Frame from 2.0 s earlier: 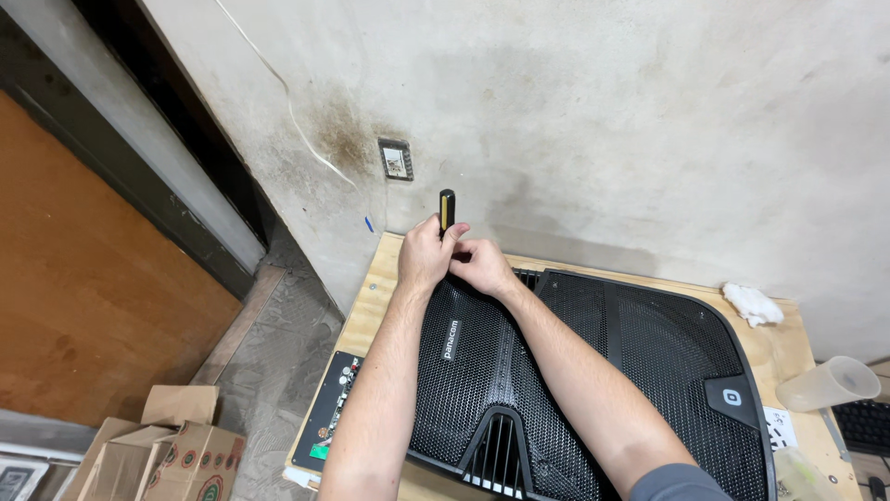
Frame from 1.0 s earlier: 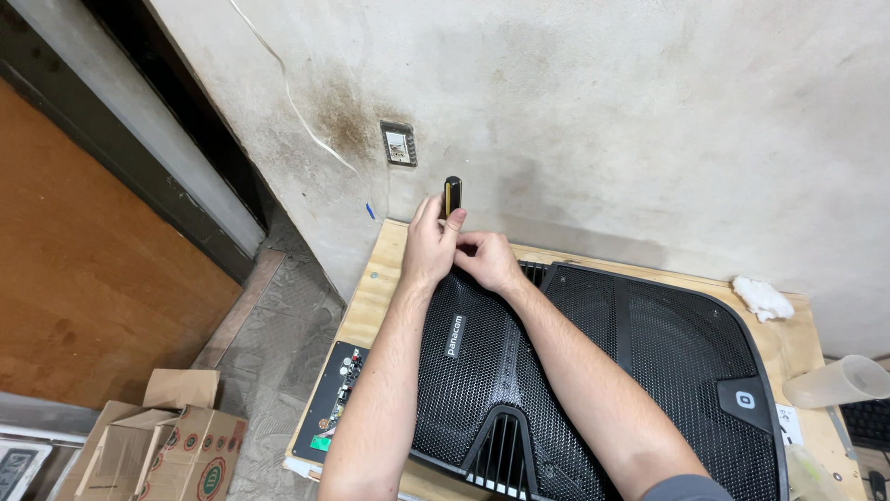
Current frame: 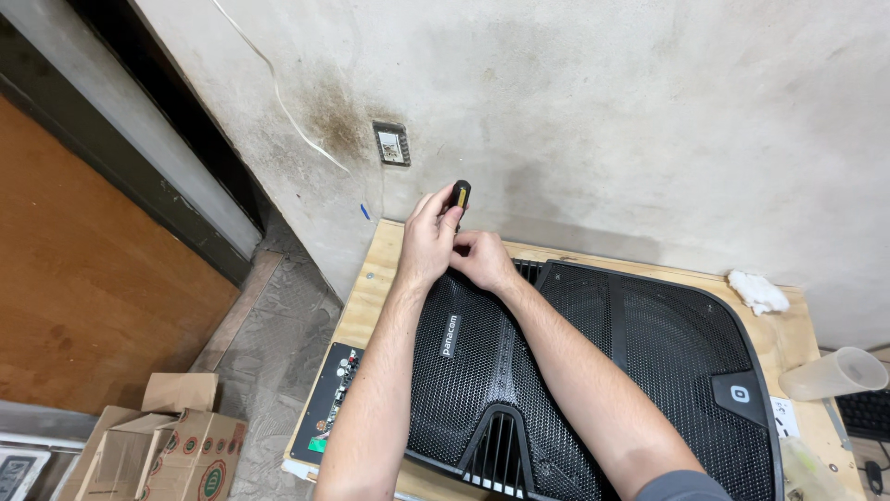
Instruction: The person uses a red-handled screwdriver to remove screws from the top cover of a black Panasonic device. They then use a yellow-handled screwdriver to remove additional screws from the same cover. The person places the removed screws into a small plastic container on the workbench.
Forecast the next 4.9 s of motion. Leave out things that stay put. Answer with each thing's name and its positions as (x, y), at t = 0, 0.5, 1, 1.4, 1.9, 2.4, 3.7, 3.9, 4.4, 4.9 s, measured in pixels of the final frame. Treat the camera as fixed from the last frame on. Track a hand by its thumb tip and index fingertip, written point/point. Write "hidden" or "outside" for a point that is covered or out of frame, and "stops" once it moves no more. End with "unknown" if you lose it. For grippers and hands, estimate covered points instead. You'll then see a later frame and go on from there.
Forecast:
left hand: (455, 206)/(457, 186) (451, 201)/(445, 172) (459, 202)/(445, 174) (468, 205)/(435, 170) (476, 207)/(443, 201) (474, 206)/(443, 189) (468, 205)/(447, 178) (462, 202)/(453, 187) (461, 199)/(459, 186) (454, 197)/(454, 182)

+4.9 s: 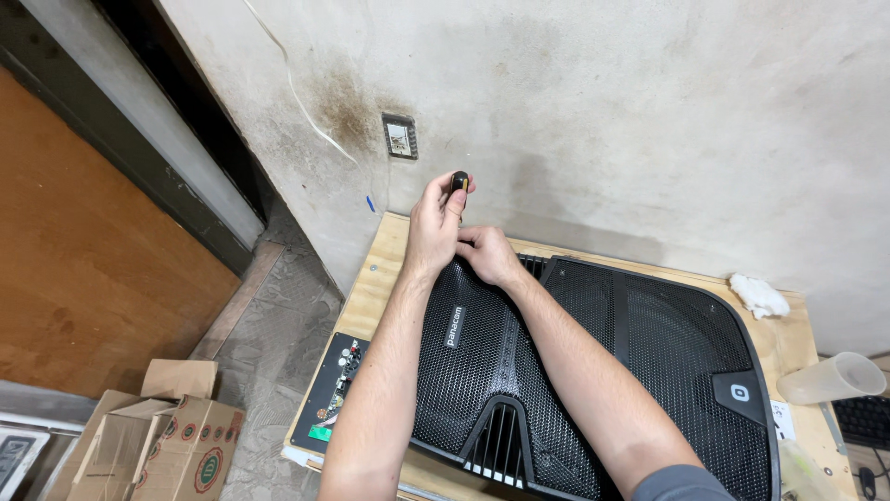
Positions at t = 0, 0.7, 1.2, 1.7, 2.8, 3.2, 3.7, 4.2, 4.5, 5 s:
black and yellow screwdriver: (459, 189) (459, 194) (461, 193) (456, 192) (447, 202) (462, 194) (465, 189) (459, 194) (455, 191) (451, 201)
left hand: (461, 189)/(462, 174) (463, 190)/(466, 182) (457, 187)/(460, 180) (464, 189)/(464, 173) (474, 195)/(458, 183) (473, 193)/(470, 183) (462, 188)/(462, 170) (477, 195)/(460, 177) (463, 193)/(460, 177) (479, 201)/(459, 172)

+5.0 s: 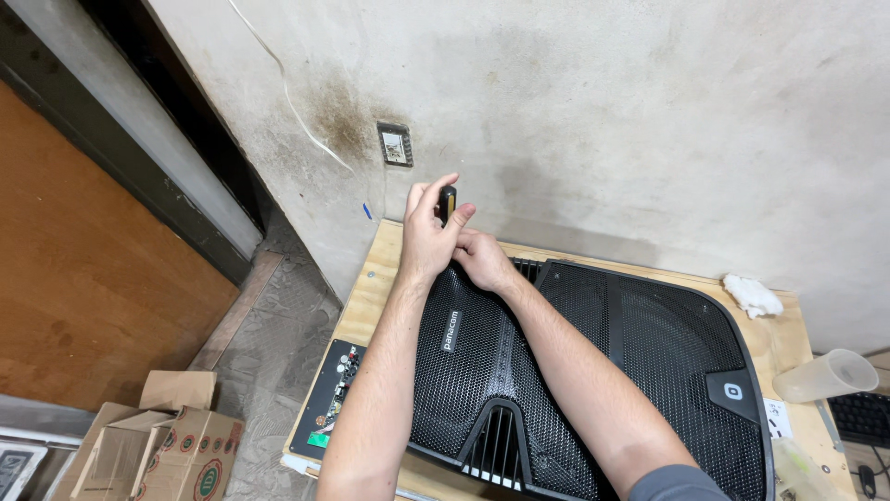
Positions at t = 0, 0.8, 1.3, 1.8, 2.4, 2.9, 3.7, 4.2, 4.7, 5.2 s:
left hand: (474, 204)/(454, 177) (451, 195)/(457, 181) (471, 205)/(459, 177) (475, 198)/(445, 196) (456, 196)/(453, 186) (441, 191)/(465, 194) (481, 200)/(457, 206) (468, 202)/(464, 193) (465, 203)/(437, 190) (467, 207)/(438, 192)

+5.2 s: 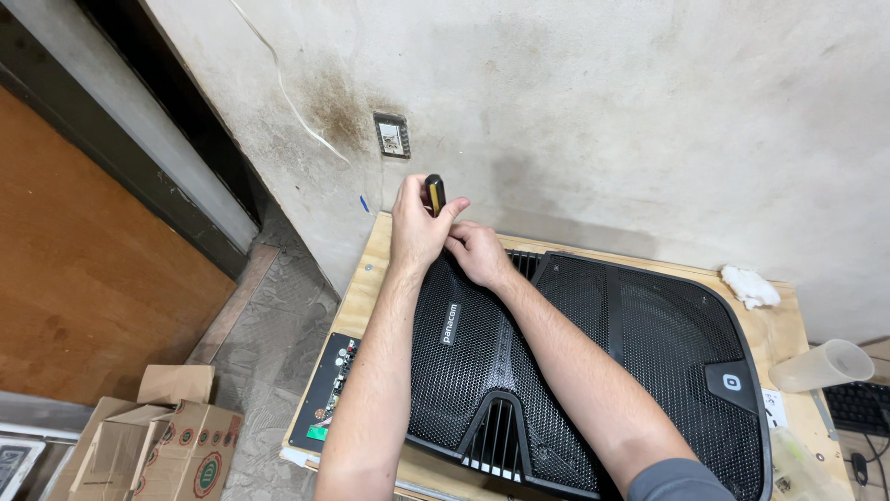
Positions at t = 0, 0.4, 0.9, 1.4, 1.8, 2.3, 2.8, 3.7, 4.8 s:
black and yellow screwdriver: (435, 196) (434, 191) (447, 189) (411, 202) (479, 219) (561, 286) (661, 335) (696, 338) (727, 385)
left hand: (465, 199)/(436, 184) (457, 196)/(435, 180) (460, 197)/(444, 187) (438, 195)/(424, 174) (500, 223)/(502, 207) (584, 338)/(581, 287) (665, 389)/(676, 340) (707, 376)/(706, 345) (704, 393)/(753, 379)
right hand: (442, 237)/(436, 238) (442, 239)/(438, 238) (441, 244)/(442, 244) (448, 234)/(443, 228) (501, 209)/(497, 201) (583, 252)/(582, 237) (740, 410)/(747, 400) (759, 494)/(761, 489) (731, 415)/(749, 398)

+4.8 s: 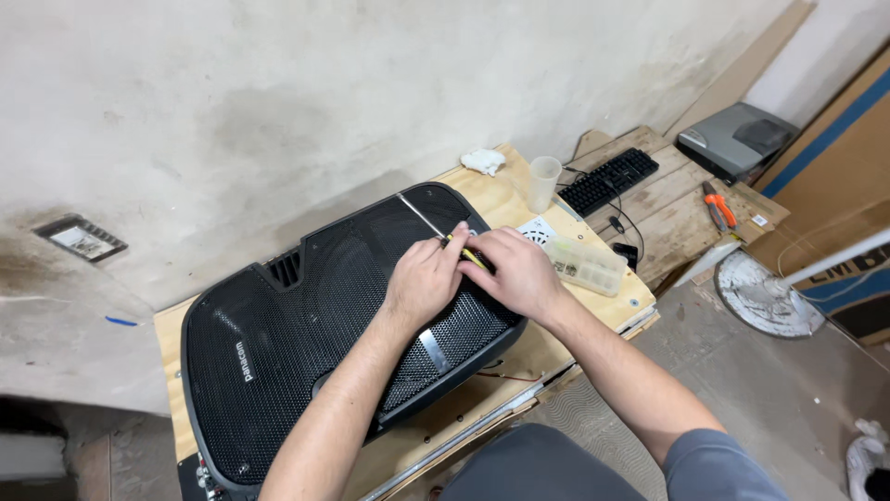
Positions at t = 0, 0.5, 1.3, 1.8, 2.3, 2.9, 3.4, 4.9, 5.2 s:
black and yellow screwdriver: (453, 245) (551, 271) (573, 316) stops
red and blue screwdriver: hidden hidden (552, 312) (531, 264) (380, 362) (302, 423) (300, 425) (322, 424) (313, 427)
left hand: (457, 260)/(466, 229) (484, 282)/(488, 266) (486, 283)/(491, 272) (461, 282)/(455, 277) (282, 378)/(280, 366) outside/(214, 413) outside/(217, 418) outside/(207, 419) outside/(207, 418)
right hand: (465, 262)/(465, 243) (556, 289)/(561, 270) (549, 327)/(559, 320) (525, 272)/(533, 258) (397, 368)/(377, 350) (318, 420)/(300, 405) (319, 420)/(298, 407) (335, 429)/(321, 413) (334, 432)/(313, 415)

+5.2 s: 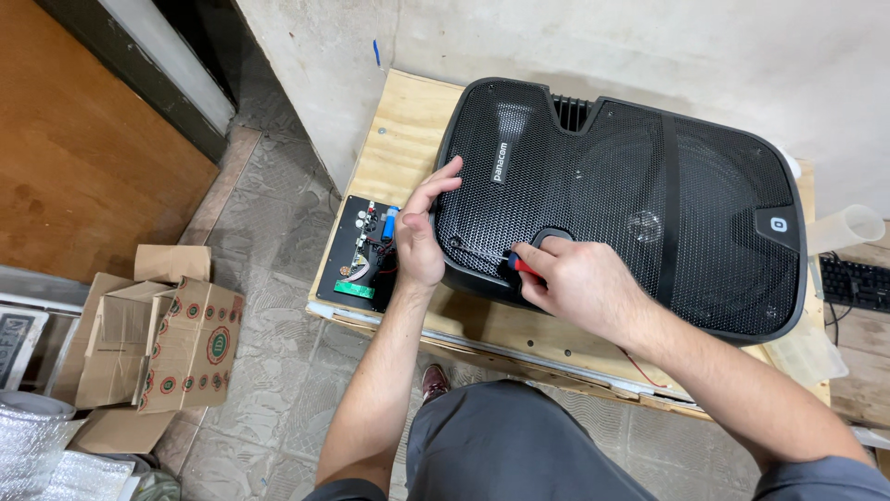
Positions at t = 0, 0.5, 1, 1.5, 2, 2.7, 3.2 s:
red and blue screwdriver: (512, 259) (516, 240) (528, 237) (534, 241) (696, 227) (790, 266) outside
black mesh speaker grille: (612, 202) (612, 199) (614, 200) (621, 205) (597, 211) (587, 190) (597, 211)
left hand: (402, 222)/(463, 182) (403, 224)/(462, 184) (411, 224)/(463, 183) (494, 207)/(468, 162) (480, 177)/(470, 154) (463, 170)/(470, 138) (449, 188)/(454, 168)
right hand: (526, 276)/(517, 250) (526, 250)/(512, 229) (535, 248)/(522, 228) (543, 250)/(542, 228) (694, 248)/(710, 232) (782, 271)/(792, 267) (855, 257)/(848, 275)

